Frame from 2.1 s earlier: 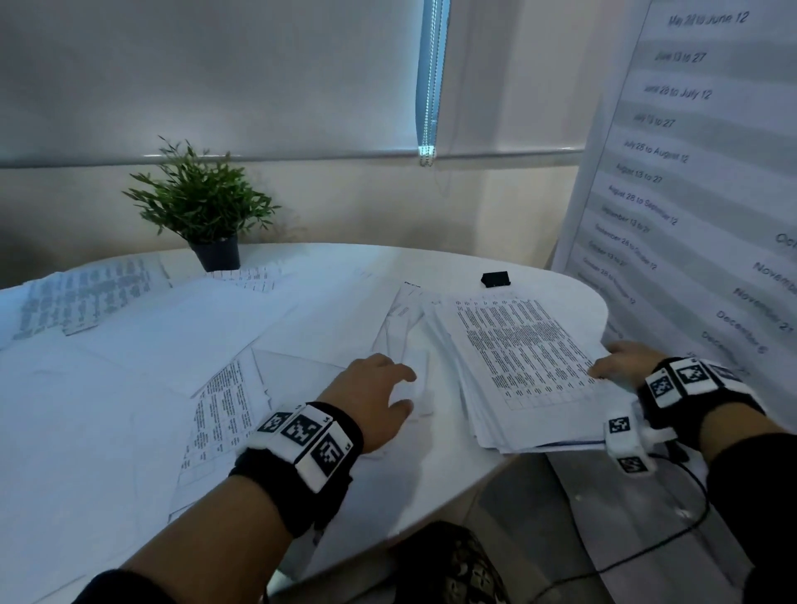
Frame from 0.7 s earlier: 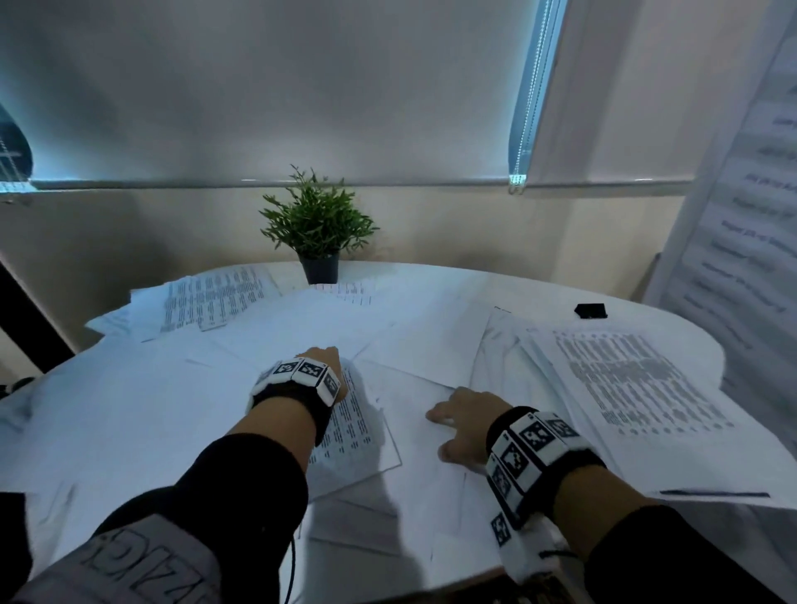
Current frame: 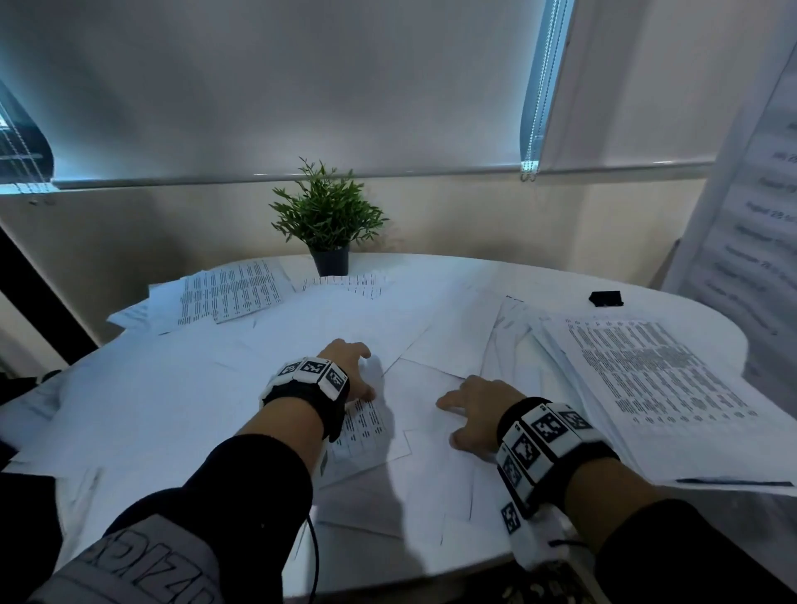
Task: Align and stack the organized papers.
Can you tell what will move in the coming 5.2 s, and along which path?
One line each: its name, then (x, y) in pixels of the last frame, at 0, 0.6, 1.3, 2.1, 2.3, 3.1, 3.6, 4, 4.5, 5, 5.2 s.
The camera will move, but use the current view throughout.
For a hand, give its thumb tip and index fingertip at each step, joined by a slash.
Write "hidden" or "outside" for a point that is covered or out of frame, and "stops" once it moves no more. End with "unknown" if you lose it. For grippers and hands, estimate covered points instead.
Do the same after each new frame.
sheets with dark photo print: (342, 330) (392, 338) (444, 334) (530, 295) (671, 317) (726, 402) (726, 402) (726, 402) (726, 402) hidden hidden
sheet with a short list: hidden hidden hidden hidden (440, 330) (433, 328) (444, 322) (476, 257) (516, 307) (661, 392) (667, 393)
left hand: (374, 394)/(366, 352) (374, 337)/(390, 330) (342, 331)/(348, 314) (434, 334)/(432, 338) (434, 370)/(428, 363) (439, 364)/(443, 342) (442, 349)/(444, 343) (412, 296)/(411, 298) (376, 362)/(380, 348) (448, 365)/(450, 346) (470, 378)/(453, 343)
right hand: (450, 436)/(433, 397) (447, 429)/(451, 374) (513, 319)/(512, 310) (602, 353)/(600, 334) (749, 383)/(749, 364) (578, 385)/(570, 349) (492, 472)/(487, 433) (503, 386)/(515, 374) (589, 365)/(586, 356) (765, 408)/(778, 376) (752, 412)/(759, 378)

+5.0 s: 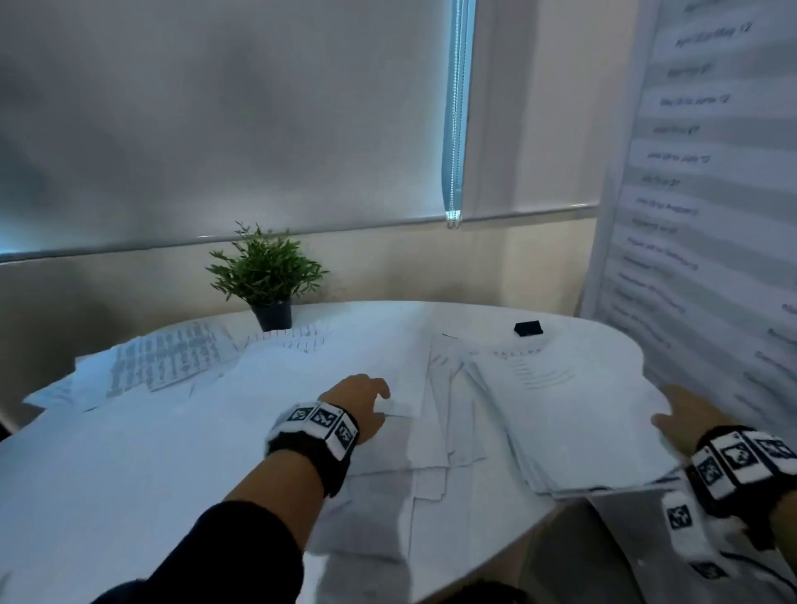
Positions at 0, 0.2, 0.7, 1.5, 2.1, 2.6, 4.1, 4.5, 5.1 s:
sheet with dense printed table: (374, 367) (374, 367) (406, 360) (354, 348) (423, 416) hidden hidden hidden hidden
sheet with grid form: hidden hidden hidden hidden (72, 582) (72, 582) (392, 431) (424, 481) (422, 469)
left hand: (385, 408)/(387, 390) (408, 418)/(393, 386) (404, 382)/(396, 385) (319, 394)/(337, 385) (272, 483)/(253, 442) unknown
right hand: (654, 413)/(662, 384) (646, 419)/(649, 388) (542, 397)/(541, 366) (401, 399)/(392, 416) (484, 446)/(489, 426) unknown

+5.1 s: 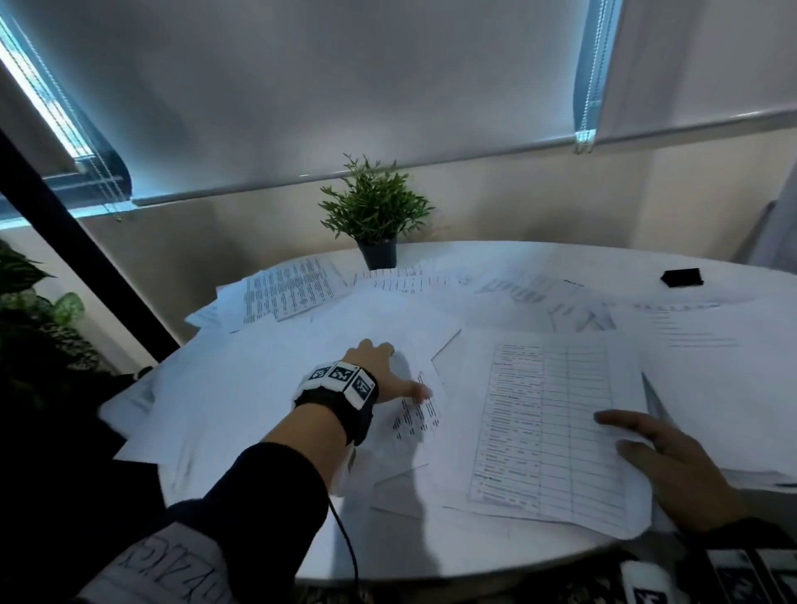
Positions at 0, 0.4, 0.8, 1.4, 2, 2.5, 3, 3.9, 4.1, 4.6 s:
sheet with gray screenshots: (380, 330) (393, 331) (437, 239) (569, 412) (549, 429) hidden hidden hidden hidden hidden
blank white sheet: hidden hidden (236, 509) (236, 509) (258, 474) (525, 425) (553, 483) (554, 500) (565, 541) (568, 539)
sheet with full-page text: hidden hidden hidden (140, 520) (140, 520) (140, 520) (140, 520) (398, 374) (482, 406) (510, 394)
left hand: (430, 391)/(389, 353) (415, 372)/(403, 365) (384, 328)/(352, 298) (470, 446)/(456, 433) (330, 459)/(307, 440) (445, 392)/(435, 373) (434, 399)/(405, 372) (353, 319)/(357, 325) (356, 373)/(362, 366) (408, 426)/(417, 392)
right hand: (616, 445)/(590, 428) (611, 442)/(590, 423) (606, 443)/(584, 412) (607, 444)/(658, 388) (603, 442)/(596, 406) (608, 438)/(595, 418) (604, 436)/(608, 404) (611, 452)/(590, 416) (614, 449)/(594, 417) (604, 425)/(590, 420)

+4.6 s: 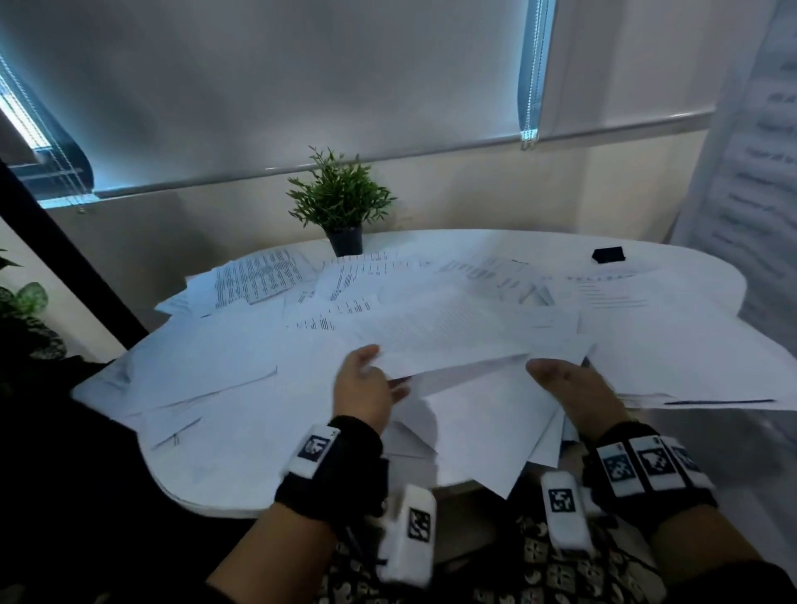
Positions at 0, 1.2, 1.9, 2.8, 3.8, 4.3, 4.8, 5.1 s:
sheet with full-page text: (448, 330) (483, 353) (512, 386) hidden hidden hidden hidden hidden
sheet with half-page text: (205, 359) (200, 357) (433, 225) (510, 357) (527, 361) (518, 379) (544, 365) (521, 381)
left hand: (371, 378)/(379, 350) (269, 373)/(256, 369) (329, 263)/(327, 258) (475, 409)/(427, 394) (433, 310)/(390, 304) (462, 325)/(445, 349) (499, 331)/(457, 329) (470, 347)/(461, 338)
right hand: (528, 360)/(523, 365) (520, 390)/(517, 373) (527, 392)/(523, 380) (503, 399)/(512, 368) (557, 392)/(611, 331) (569, 401)/(572, 335) (587, 380)/(590, 315) (588, 396)/(570, 337)

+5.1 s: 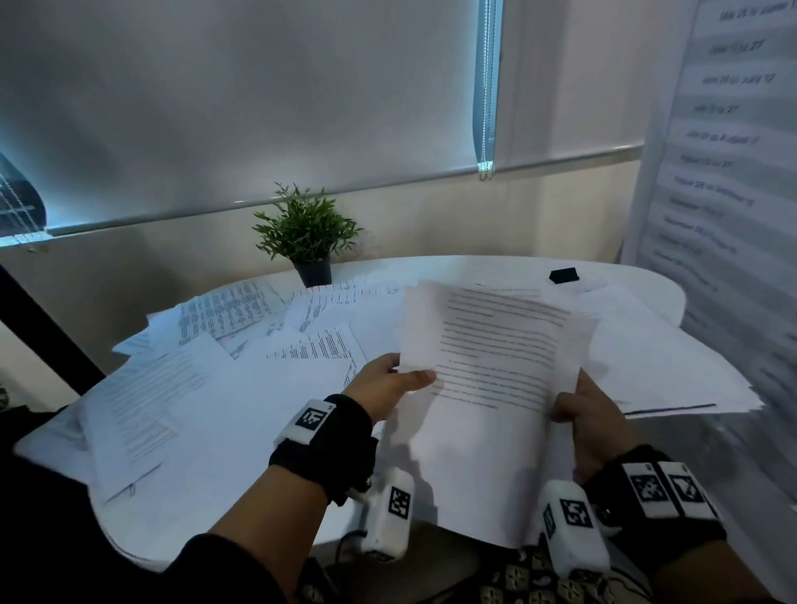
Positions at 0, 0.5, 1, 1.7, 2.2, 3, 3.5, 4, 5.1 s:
sheet with half-page text: (483, 405) (508, 385) (476, 385) (475, 391) (477, 379) hidden hidden hidden hidden
mostly blank sheet with heading lines: (230, 436) (230, 436) (230, 436) (260, 415) (313, 264) hidden hidden hidden (453, 390)
sheet with dense printed table: (321, 346) (321, 346) (321, 346) (321, 346) (321, 346) (321, 346) (321, 346) hidden (301, 376)
left hand: (435, 372)/(427, 364) (462, 363)/(455, 370) (399, 376)/(399, 358) (320, 455)/(291, 425) (236, 229)/(243, 235) unknown
right hand: (550, 414)/(529, 357) (545, 378)/(540, 328) (526, 369)/(524, 355) (520, 401)/(510, 388) (515, 400)/(501, 391) unknown

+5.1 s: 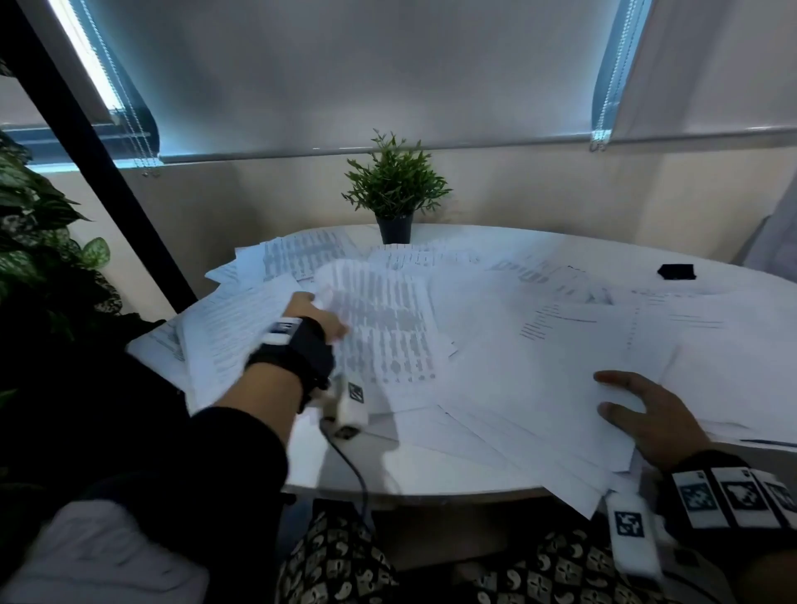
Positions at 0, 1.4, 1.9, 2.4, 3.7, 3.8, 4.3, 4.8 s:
sheet with dense printed table: (296, 255) hidden hidden hidden (545, 376) (542, 380) stops
sheet with colorful chart: hidden (369, 379) (369, 379) (369, 379) (358, 337) (354, 341) (352, 337) (349, 336)

